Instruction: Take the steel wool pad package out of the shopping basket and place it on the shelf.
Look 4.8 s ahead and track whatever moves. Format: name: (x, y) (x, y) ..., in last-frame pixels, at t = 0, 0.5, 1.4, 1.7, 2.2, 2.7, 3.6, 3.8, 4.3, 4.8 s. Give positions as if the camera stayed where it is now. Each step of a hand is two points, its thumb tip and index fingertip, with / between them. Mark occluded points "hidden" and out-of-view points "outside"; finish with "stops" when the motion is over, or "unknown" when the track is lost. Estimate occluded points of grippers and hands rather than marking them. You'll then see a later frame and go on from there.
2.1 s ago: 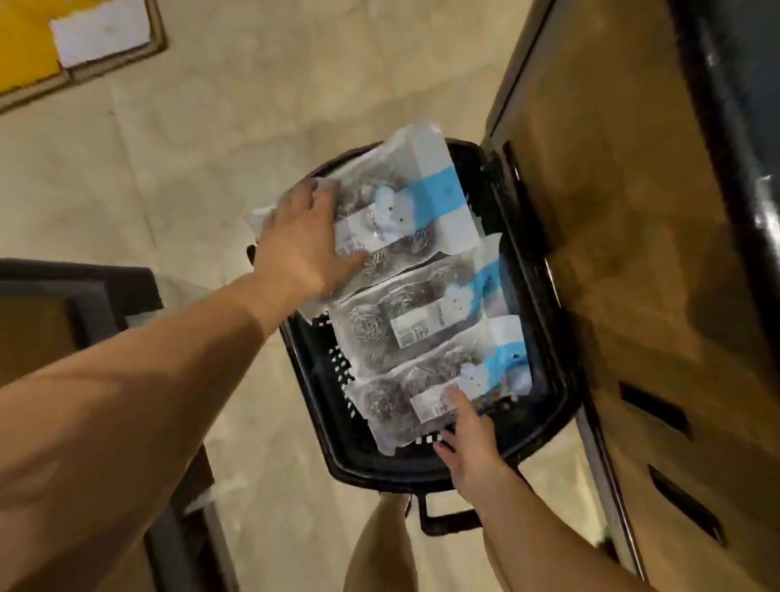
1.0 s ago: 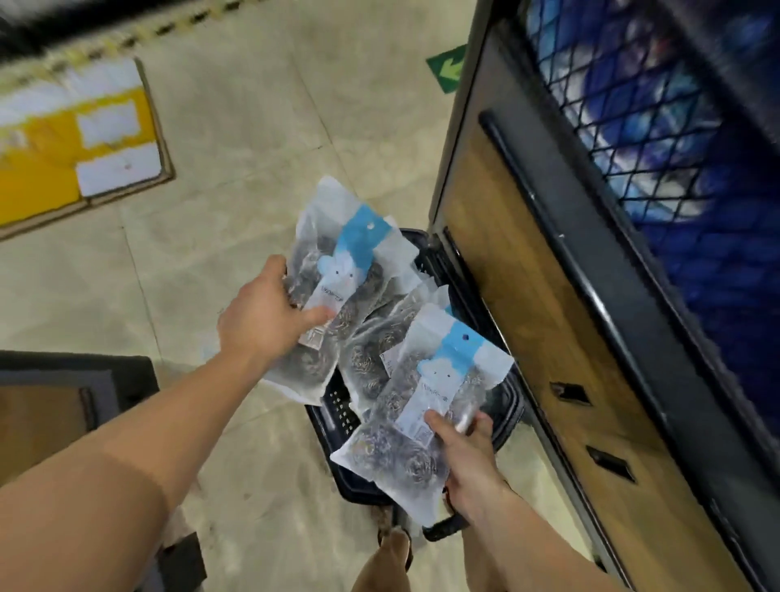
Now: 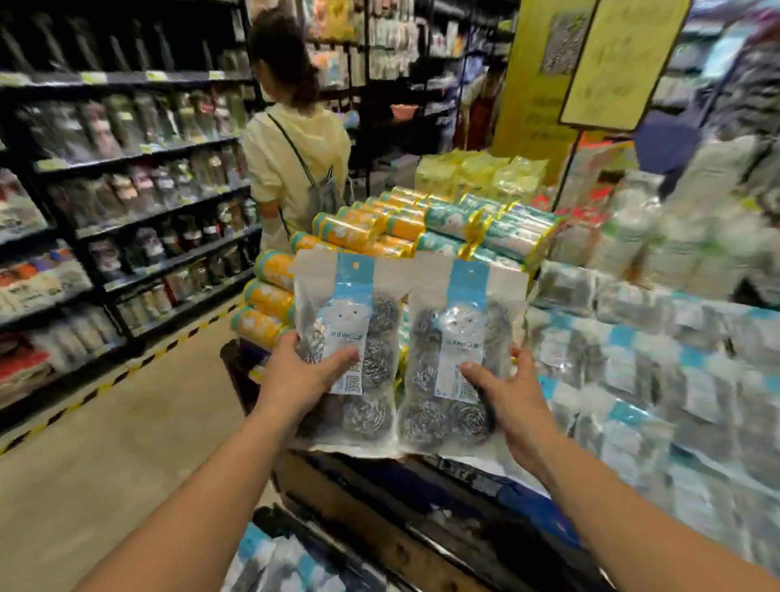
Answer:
steel wool pad package: (346, 352) (580, 371) (666, 527) (672, 528) (713, 507) stops
steel wool pad package: (461, 360) (679, 406) outside outside outside stops
steel wool pad package: outside outside outside outside outside outside outside outside outside (197, 570)
steel wool pad package: hidden hidden hidden hidden hidden outside outside outside outside (303, 571)
left hand: (356, 350)/(325, 335) (659, 360)/(621, 339) (776, 513)/(700, 451) outside/(760, 479) (590, 470)/(551, 423) (219, 581)/(191, 578) outside/(263, 580) outside/(263, 578) outside (189, 586)/(156, 563)
right hand: (457, 358)/(495, 339) (762, 383)/outside outside outside (633, 446)/(643, 424) (299, 552)/(307, 521) outside outside outside (313, 560)/(330, 536)

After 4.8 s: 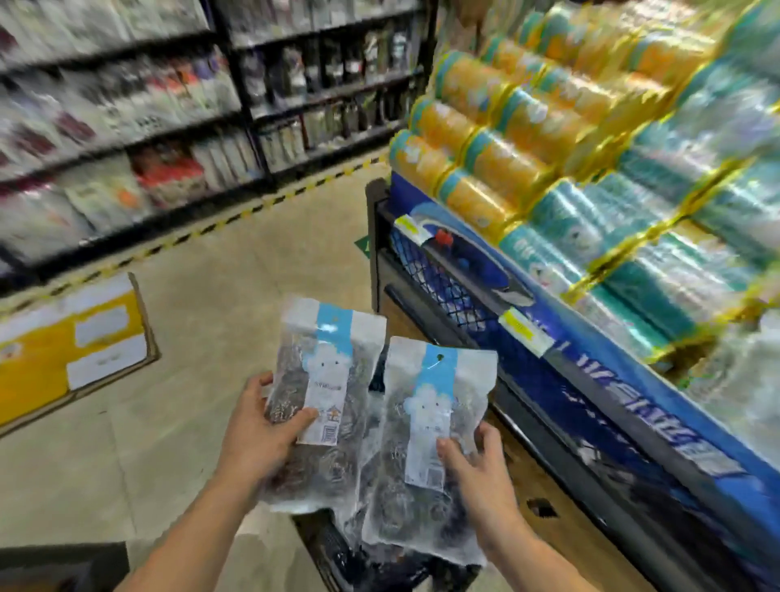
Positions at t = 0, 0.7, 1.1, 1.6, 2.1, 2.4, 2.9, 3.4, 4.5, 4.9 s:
steel wool pad package: (323, 405) outside outside outside outside outside stops
steel wool pad package: (427, 449) outside outside outside outside outside stops
steel wool pad package: (321, 402) (321, 402) (321, 402) (321, 402) (321, 402) (321, 402) (321, 402) (321, 402) (321, 407) (282, 398)
left hand: (314, 416)/(285, 382) outside outside outside outside outside (416, 330)/(404, 309) (323, 427)/(306, 412) (318, 425)/(308, 412) (289, 412)/(274, 400)
right hand: (439, 444)/(459, 425) outside outside outside outside outside (487, 349)/(502, 322) (382, 474)/(391, 467) (359, 452)/(383, 465) (356, 429)/(370, 419)

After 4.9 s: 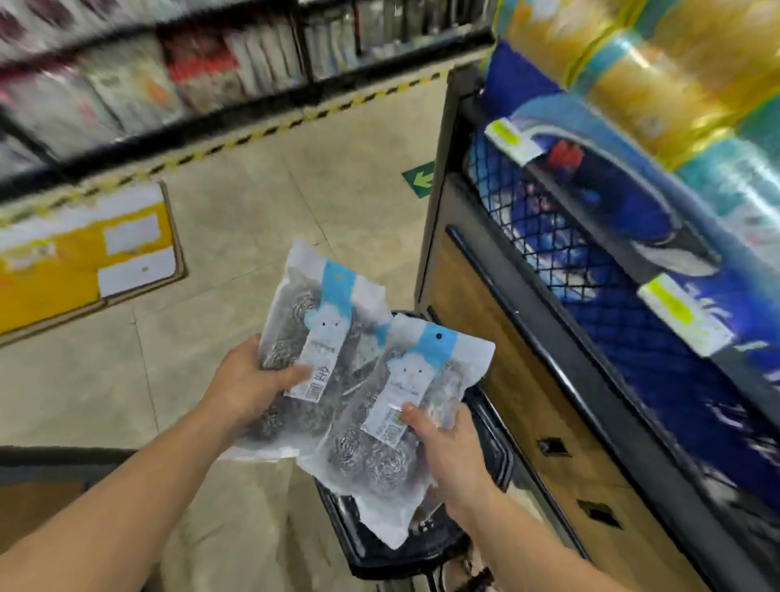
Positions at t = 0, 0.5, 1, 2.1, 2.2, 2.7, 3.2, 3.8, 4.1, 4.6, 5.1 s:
steel wool pad package: (311, 354) outside hidden outside outside outside outside stops
steel wool pad package: (396, 421) outside hidden outside outside outside outside stops

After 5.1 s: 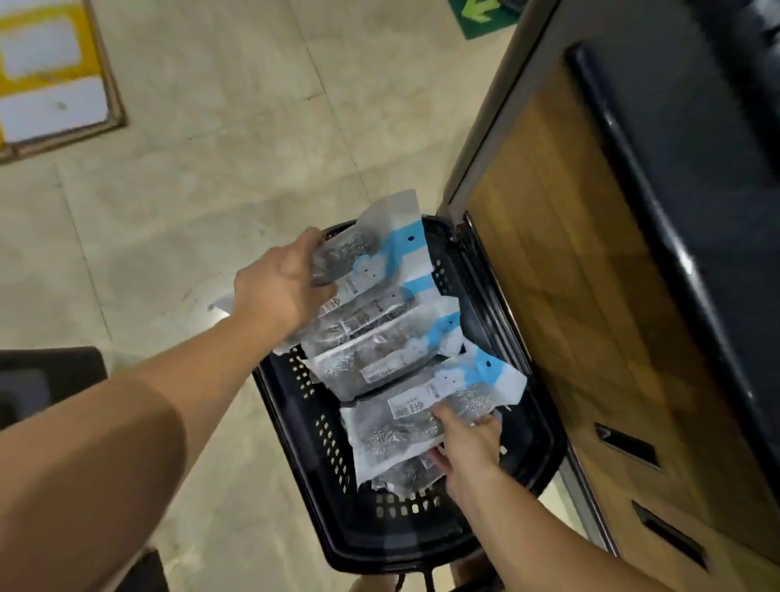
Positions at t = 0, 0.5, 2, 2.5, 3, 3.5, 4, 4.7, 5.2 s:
steel wool pad package: hidden hidden hidden hidden hidden outside (402, 362) (400, 366) (325, 399)
steel wool pad package: (412, 474) (412, 474) (412, 474) (412, 474) (412, 474) (412, 474) (425, 434) (432, 427) (466, 482)

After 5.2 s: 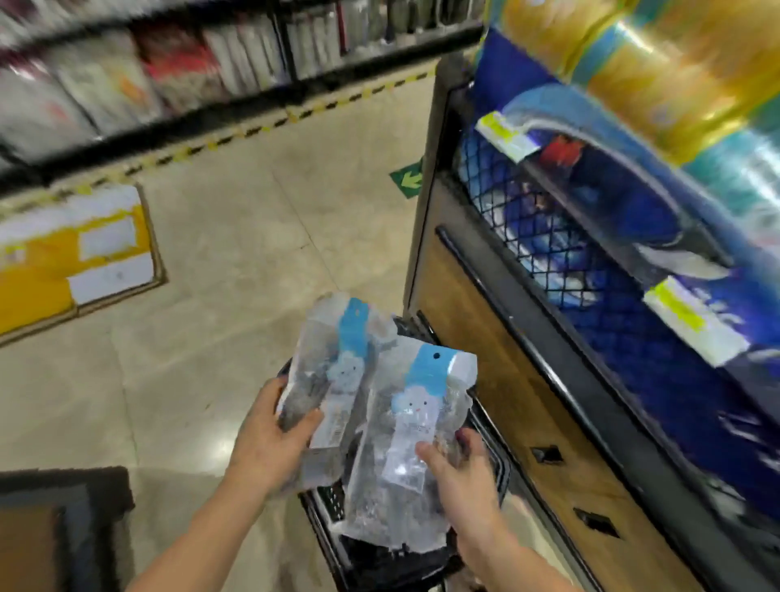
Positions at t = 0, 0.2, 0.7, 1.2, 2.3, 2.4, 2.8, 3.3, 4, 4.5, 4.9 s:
steel wool pad package: (331, 391) (319, 325) hidden outside outside stops
steel wool pad package: (408, 442) (464, 417) hidden hidden outside stops
steel wool pad package: (361, 378) (361, 378) (361, 378) (361, 378) (361, 378) (361, 378) (361, 378) (361, 378) (356, 378) (319, 390) (337, 335)
steel wool pad package: hidden hidden hidden hidden hidden hidden hidden (384, 425) (385, 429) (397, 446) (537, 461)
left hand: (318, 412)/(301, 382) (307, 332)/(264, 274) unknown
right hand: (417, 442)/(444, 425) (481, 405)/(517, 380) unknown

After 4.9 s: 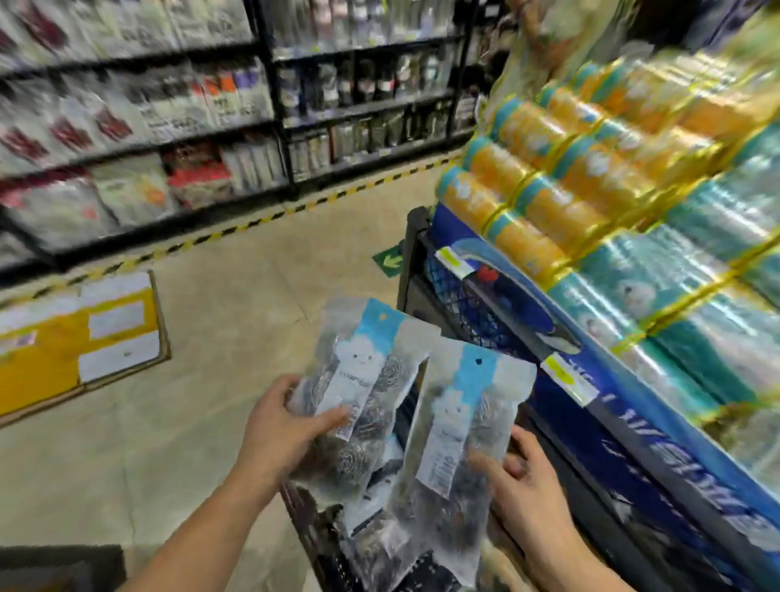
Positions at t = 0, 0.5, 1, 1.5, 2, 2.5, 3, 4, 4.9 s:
steel wool pad package: (356, 397) outside outside outside outside outside hidden hidden hidden
steel wool pad package: (461, 452) outside outside outside hidden hidden hidden hidden hidden
steel wool pad package: (361, 449) (361, 449) (361, 449) (361, 449) (361, 449) (361, 449) (361, 449) (356, 445) (342, 382)
steel wool pad package: (384, 549) (384, 549) (384, 549) (384, 549) (384, 549) (384, 549) (384, 549) (398, 533) (460, 421)
left hand: (350, 417)/(321, 393) outside outside outside outside (625, 431)/(568, 390) (335, 471)/(317, 465) (355, 464)/(340, 438) (356, 382)/(323, 357)
right hand: (469, 454)/(486, 429) outside outside outside outside outside (395, 523)/(404, 521) (396, 531)/(406, 543) (460, 422)/(481, 415)

